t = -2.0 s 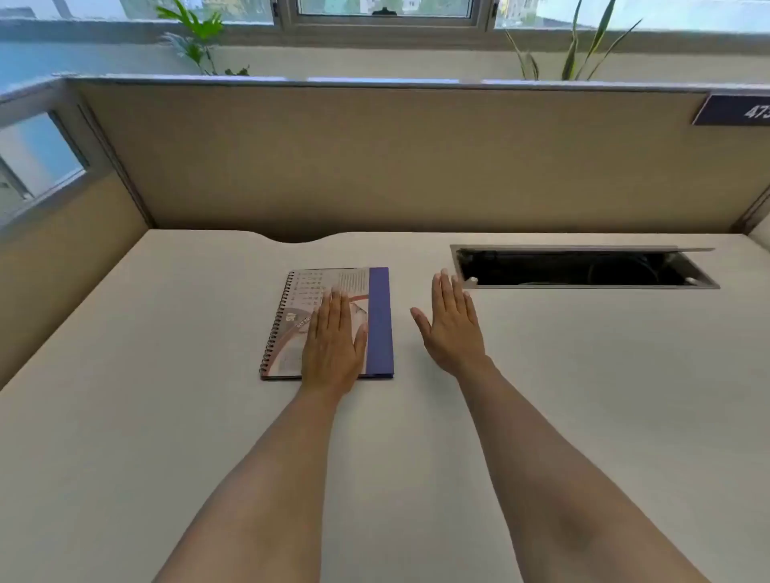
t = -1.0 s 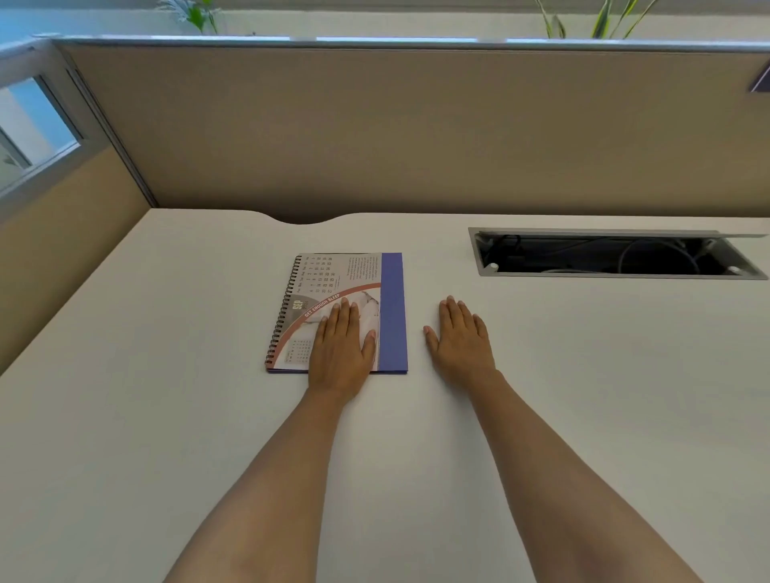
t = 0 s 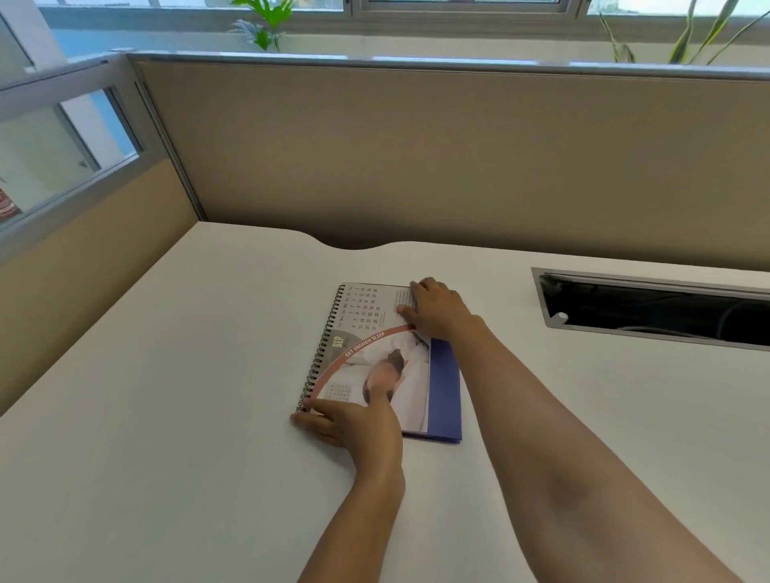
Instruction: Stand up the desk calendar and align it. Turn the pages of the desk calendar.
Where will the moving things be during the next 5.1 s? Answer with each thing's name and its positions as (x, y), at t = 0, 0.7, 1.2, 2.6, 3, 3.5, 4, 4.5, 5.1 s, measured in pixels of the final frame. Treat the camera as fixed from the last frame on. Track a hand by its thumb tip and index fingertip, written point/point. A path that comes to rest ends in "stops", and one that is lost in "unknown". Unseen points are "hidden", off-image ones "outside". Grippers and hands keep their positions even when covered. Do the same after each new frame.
spiral-bound desk calendar: (384, 359) (455, 344) (507, 373) (491, 361) (487, 343) (486, 345) stops
left hand: (372, 382)/(302, 403) (330, 310)/(329, 287) (350, 313)/(371, 326) (370, 328)/(406, 332) (377, 315)/(411, 315) (349, 293)/(353, 289) (375, 279)/(379, 258) (387, 274)/(379, 259) (387, 276)/(379, 260)
right hand: (398, 306)/(413, 285) (533, 263)/(532, 274) (635, 291)/(613, 311) (598, 406)/(580, 364) (585, 374)/(568, 344) (615, 358)/(600, 353) (626, 347)/(628, 330) (667, 248)/(621, 305) (587, 285)/(594, 307)

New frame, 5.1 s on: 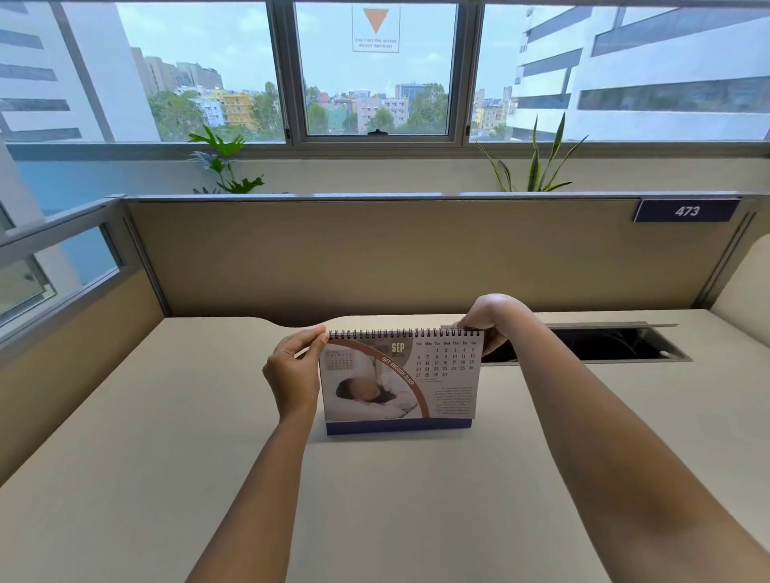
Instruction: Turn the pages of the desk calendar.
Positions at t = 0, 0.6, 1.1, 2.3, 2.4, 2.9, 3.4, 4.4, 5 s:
left hand: (321, 335)/(316, 326) (320, 334)/(307, 322) (313, 342)/(317, 332) (316, 330)/(314, 331) (317, 330)/(314, 331) (318, 328)/(314, 328) (320, 328)/(316, 329) (297, 326)/(321, 335) (326, 339)/(321, 331)
right hand: (451, 328)/(460, 342) (455, 306)/(461, 297) (490, 349)/(478, 352) (486, 330)/(472, 339) (478, 316)/(471, 334) (458, 319)/(469, 329) (458, 326)/(464, 317) (483, 329)/(476, 326) (474, 353)/(488, 333)

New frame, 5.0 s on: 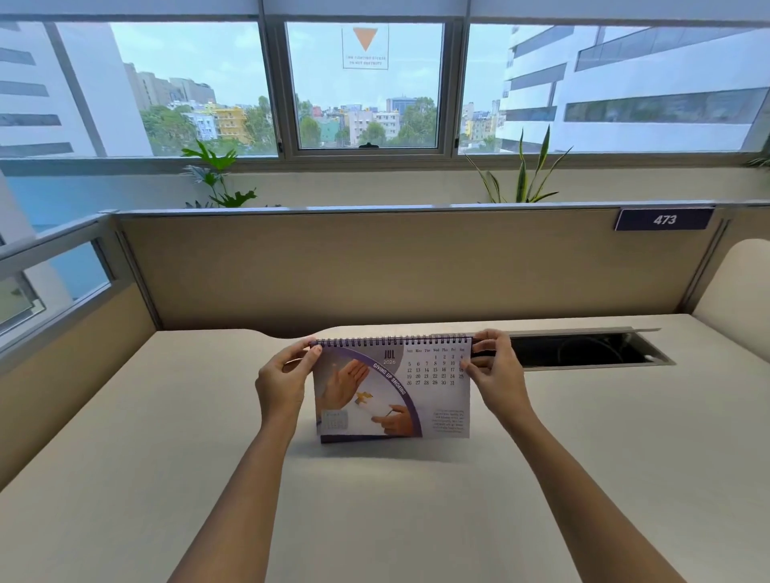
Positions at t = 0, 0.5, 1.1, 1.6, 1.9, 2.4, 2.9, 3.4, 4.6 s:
left hand: (317, 349)/(312, 342) (312, 336)/(312, 343) (312, 336)/(309, 342) (312, 337)/(307, 338) (293, 336)/(307, 342) (302, 339)/(311, 345) (314, 354)/(309, 347) (303, 332)/(318, 364) (310, 334)/(306, 354)
right hand: (461, 360)/(475, 340) (483, 334)/(469, 344) (442, 331)/(456, 336) (443, 314)/(446, 309) (464, 323)/(458, 319) (482, 354)/(470, 351) (464, 361)/(472, 347) (476, 332)/(458, 356) (462, 328)/(461, 348)

